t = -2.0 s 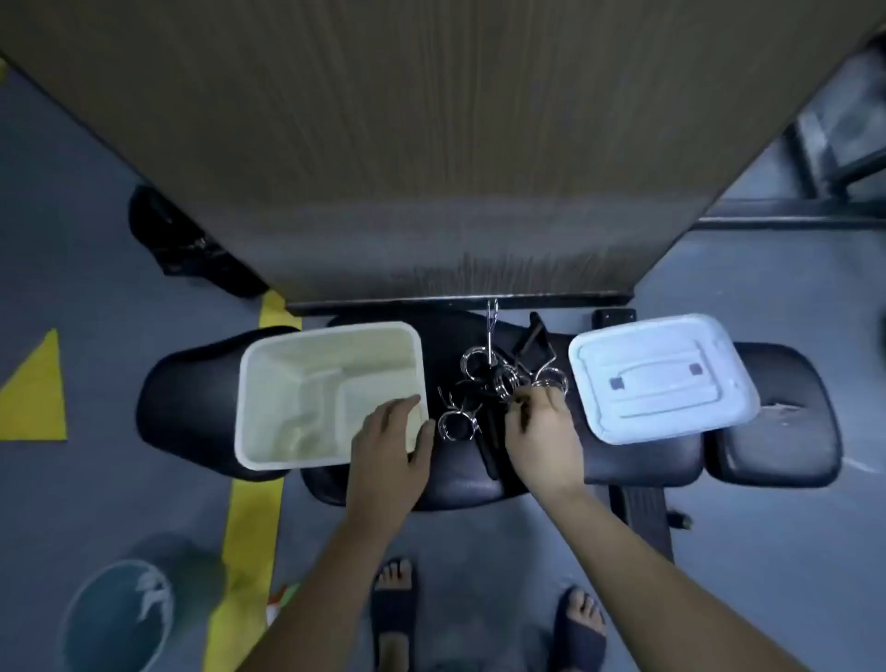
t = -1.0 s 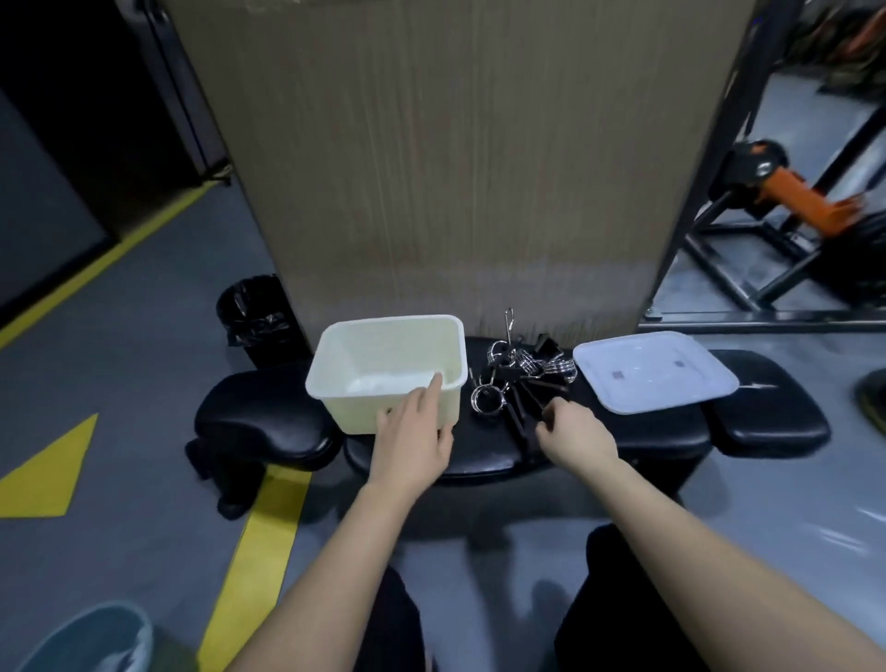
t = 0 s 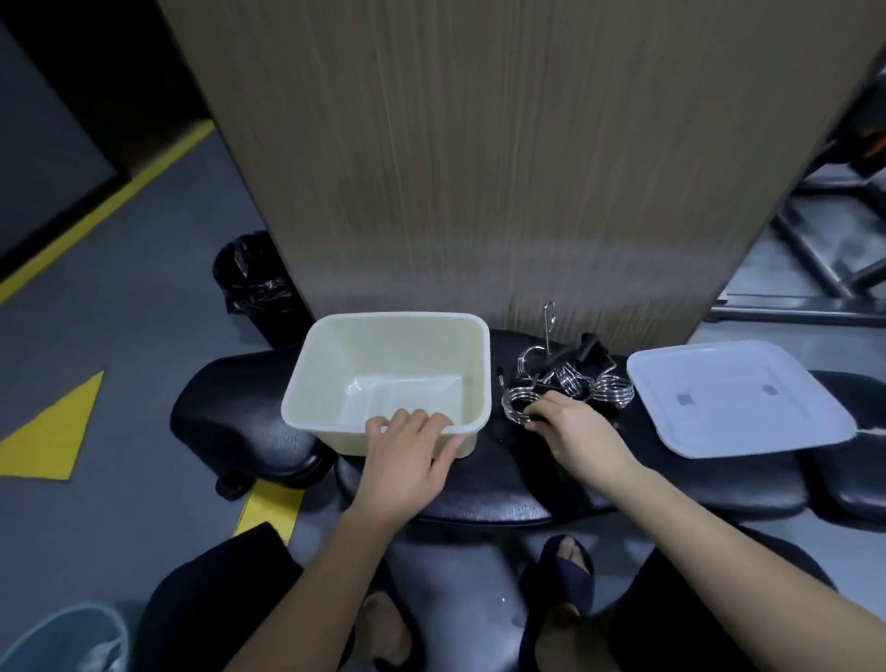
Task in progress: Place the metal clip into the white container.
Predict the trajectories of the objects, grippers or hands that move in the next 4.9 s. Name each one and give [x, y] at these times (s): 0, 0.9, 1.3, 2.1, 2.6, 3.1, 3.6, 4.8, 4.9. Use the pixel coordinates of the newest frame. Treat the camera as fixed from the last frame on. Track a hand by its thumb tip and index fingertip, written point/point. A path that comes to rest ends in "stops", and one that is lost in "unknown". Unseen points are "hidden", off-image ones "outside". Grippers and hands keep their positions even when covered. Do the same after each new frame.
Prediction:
metal spring clip with black handles: [523, 405] [406, 362] [437, 407] [426, 421] stops
metal spring clip with one black handle: [566, 366] [566, 366] [566, 366] [566, 366] [566, 366] [564, 364] [556, 328] [428, 379] [429, 384]
left hand: [454, 435]/[444, 432] [355, 387]/[357, 391] [390, 415]/[399, 425] [485, 432]/[469, 435] [474, 426]/[459, 426] [475, 426]/[462, 429] [481, 430]/[465, 428] [389, 404]/[393, 408] [394, 418]/[400, 416]
right hand: [527, 422]/[526, 414] [472, 378]/[475, 337] [473, 392]/[486, 353] [551, 380]/[556, 369] [587, 401]/[601, 390] [566, 391]/[571, 396] [559, 366]/[564, 369] [471, 393]/[495, 353] [470, 392]/[494, 352]

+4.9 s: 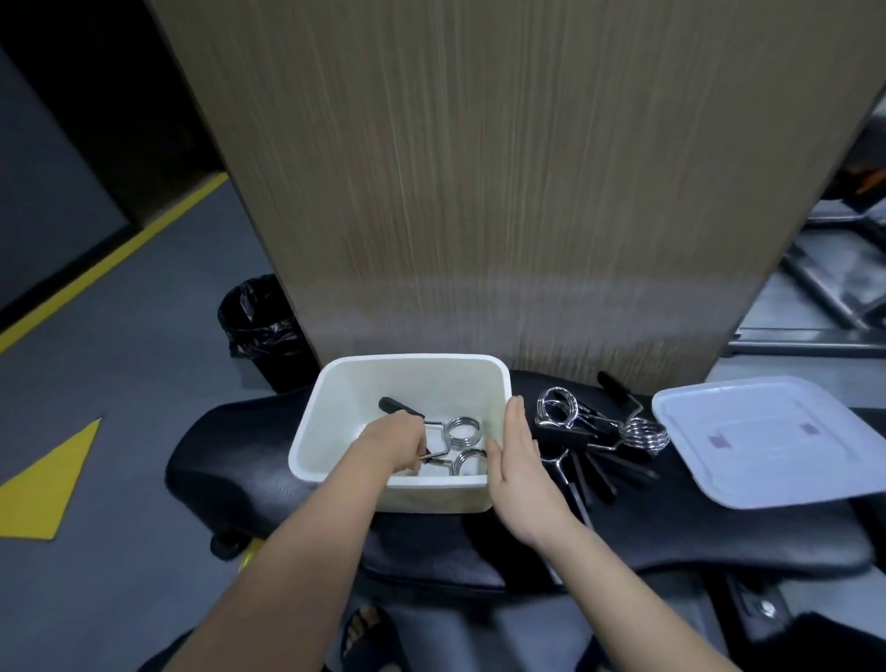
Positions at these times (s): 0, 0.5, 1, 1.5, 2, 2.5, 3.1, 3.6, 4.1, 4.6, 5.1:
metal spring clip with one black handle: [631, 438] [642, 437] [649, 389] [517, 390] [391, 448] [392, 450] [404, 448] stops
metal spring clip with black handles: [562, 468] [562, 468] [562, 468] [562, 468] hidden hidden [560, 460] [572, 458] [611, 443] [605, 413] [456, 417]
left hand: [407, 469]/[413, 467] [497, 468]/[467, 491] [485, 499]/[498, 507] [350, 432]/[336, 416] [333, 454]/[301, 416] [332, 456]/[302, 414] [346, 452]/[314, 423] [434, 477]/[423, 489] [436, 478]/[420, 497] [437, 480]/[423, 498] [400, 492]/[335, 439]
right hand: [492, 440]/[514, 396] [594, 455]/[592, 434] [630, 410]/[626, 402] [504, 363]/[501, 409] [431, 432]/[406, 410] [448, 426]/[434, 418] [578, 463]/[596, 466] [601, 508]/[603, 511] [631, 475]/[616, 494] [626, 450]/[610, 467] [508, 438]/[517, 450]

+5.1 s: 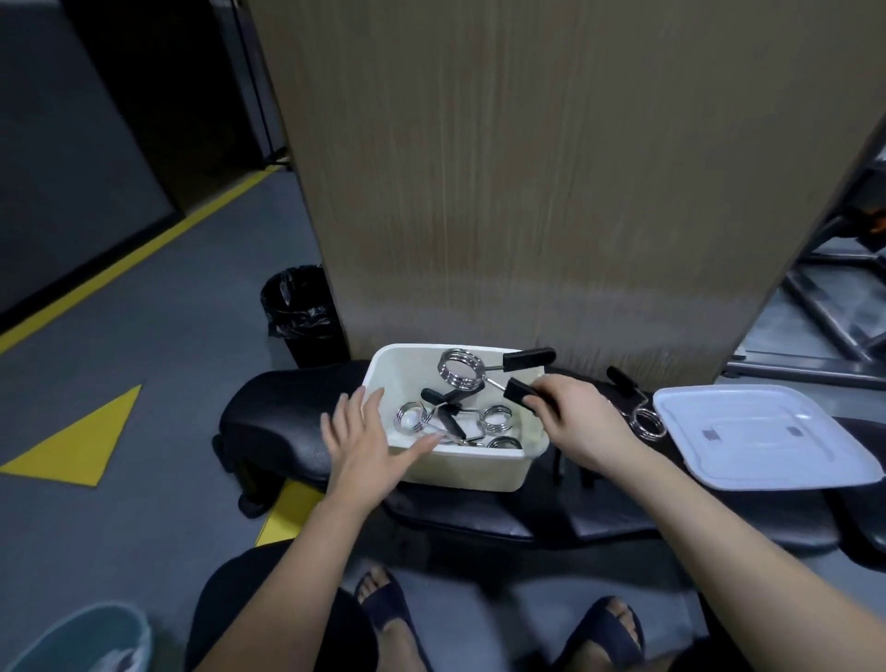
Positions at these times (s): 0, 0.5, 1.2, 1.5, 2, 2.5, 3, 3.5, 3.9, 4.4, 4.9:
metal spring clip with black handles: [487, 376] [428, 437] [449, 437] [458, 438] [458, 438] [458, 438] hidden hidden hidden hidden hidden
metal spring clip with one black handle: [579, 403] [579, 403] [579, 403] [603, 421] [600, 364] [475, 367] [440, 414] [437, 420] stops
left hand: [436, 435]/[382, 393] [434, 439]/[363, 386] [490, 434]/[422, 383] [494, 439]/[425, 386] [496, 439]/[422, 383] [456, 435]/[354, 383] [456, 441]/[360, 388] stops
right hand: [528, 396]/[535, 407] [439, 445]/[457, 454] [594, 442]/[616, 458] [593, 451]/[597, 478] [606, 407]/[601, 432] [517, 398]/[533, 412] [466, 422]/[475, 431] [474, 417]/[483, 427] [564, 373]/[561, 363] [544, 454]/[571, 467] [563, 439]/[576, 459]

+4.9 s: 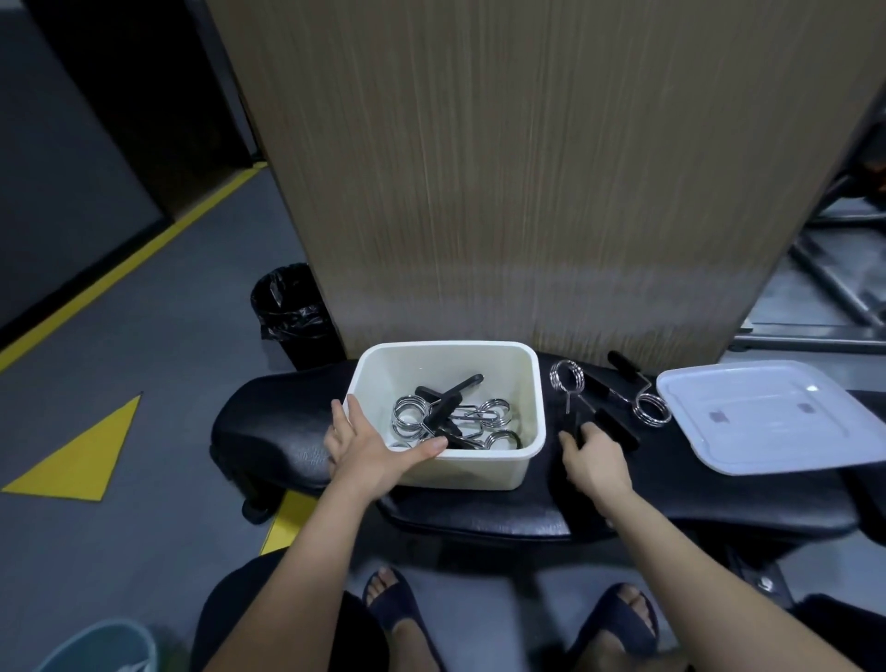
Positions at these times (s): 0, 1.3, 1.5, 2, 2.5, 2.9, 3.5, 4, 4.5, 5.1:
metal spring clip with black handles: [574, 396] [421, 414] [424, 407] stops
metal spring clip with black handles: [635, 395] [635, 395] [635, 395] [636, 394] [623, 398] [593, 337] [484, 364] [455, 405] [481, 394] [481, 405]
left hand: [444, 440]/[346, 394] [447, 445]/[346, 393] [448, 440]/[347, 391] [534, 434]/[472, 384] [537, 437]/[472, 381] [532, 430]/[471, 381] [436, 419]/[425, 406] [420, 433]/[411, 429] [454, 410]/[444, 406] [449, 403]/[449, 398]
right hand: [563, 432]/[577, 453] [444, 424]/[470, 439] [497, 397]/[498, 387] [648, 413]/[654, 402] [626, 419]/[626, 432] [621, 377]/[611, 373] [533, 404]/[521, 394] [525, 414]/[552, 393] [531, 416]/[546, 390] [534, 417]/[545, 394]

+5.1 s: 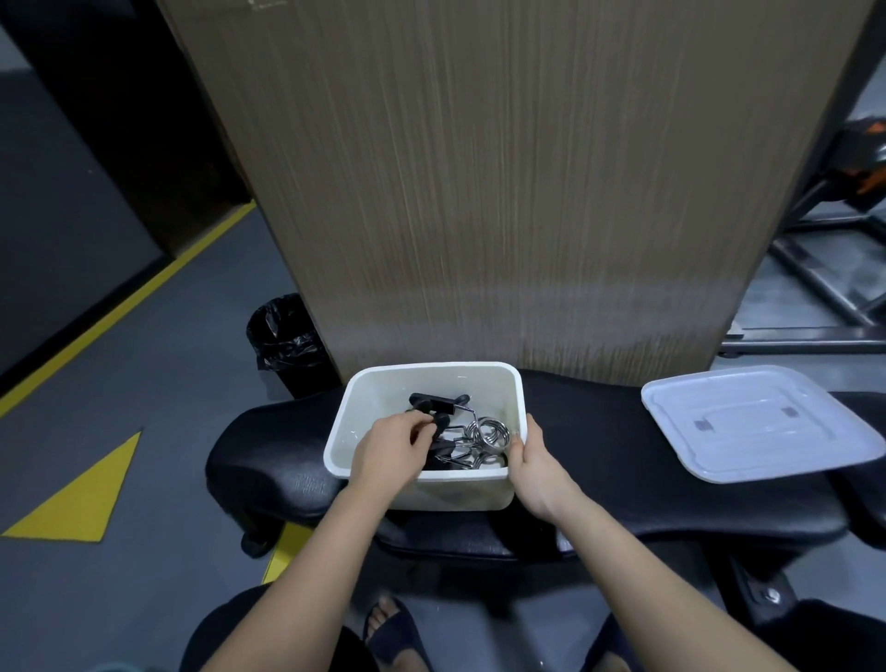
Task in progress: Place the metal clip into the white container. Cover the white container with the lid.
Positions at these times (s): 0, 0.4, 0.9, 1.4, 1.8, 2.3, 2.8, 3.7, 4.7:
white plastic container: [428, 434] [427, 438] [498, 426] [497, 427] [499, 439] stops
pale blue plastic lid: [759, 423] [759, 423] [759, 423] [759, 423] [757, 423] [718, 422] [703, 381] [534, 339] [495, 408]
metal spring clip with black handles: [468, 425] [528, 417] [528, 417] [528, 417] [528, 417] [528, 417] [528, 417] [528, 417] hidden
left hand: [431, 425]/[432, 421] [412, 490]/[428, 478] [472, 476]/[488, 473] [504, 480]/[495, 465] [561, 455]/[553, 441] [567, 452]/[557, 460] [572, 459]/[555, 459] [382, 383]/[414, 380] [409, 407]/[404, 422]
right hand: [515, 435]/[527, 411] [513, 449]/[508, 460] [596, 439]/[584, 452] [586, 430]/[578, 441] [691, 472]/[701, 470] [712, 512]/[703, 507] [724, 459]/[741, 469] [661, 421]/[641, 393] [578, 406]/[591, 418]

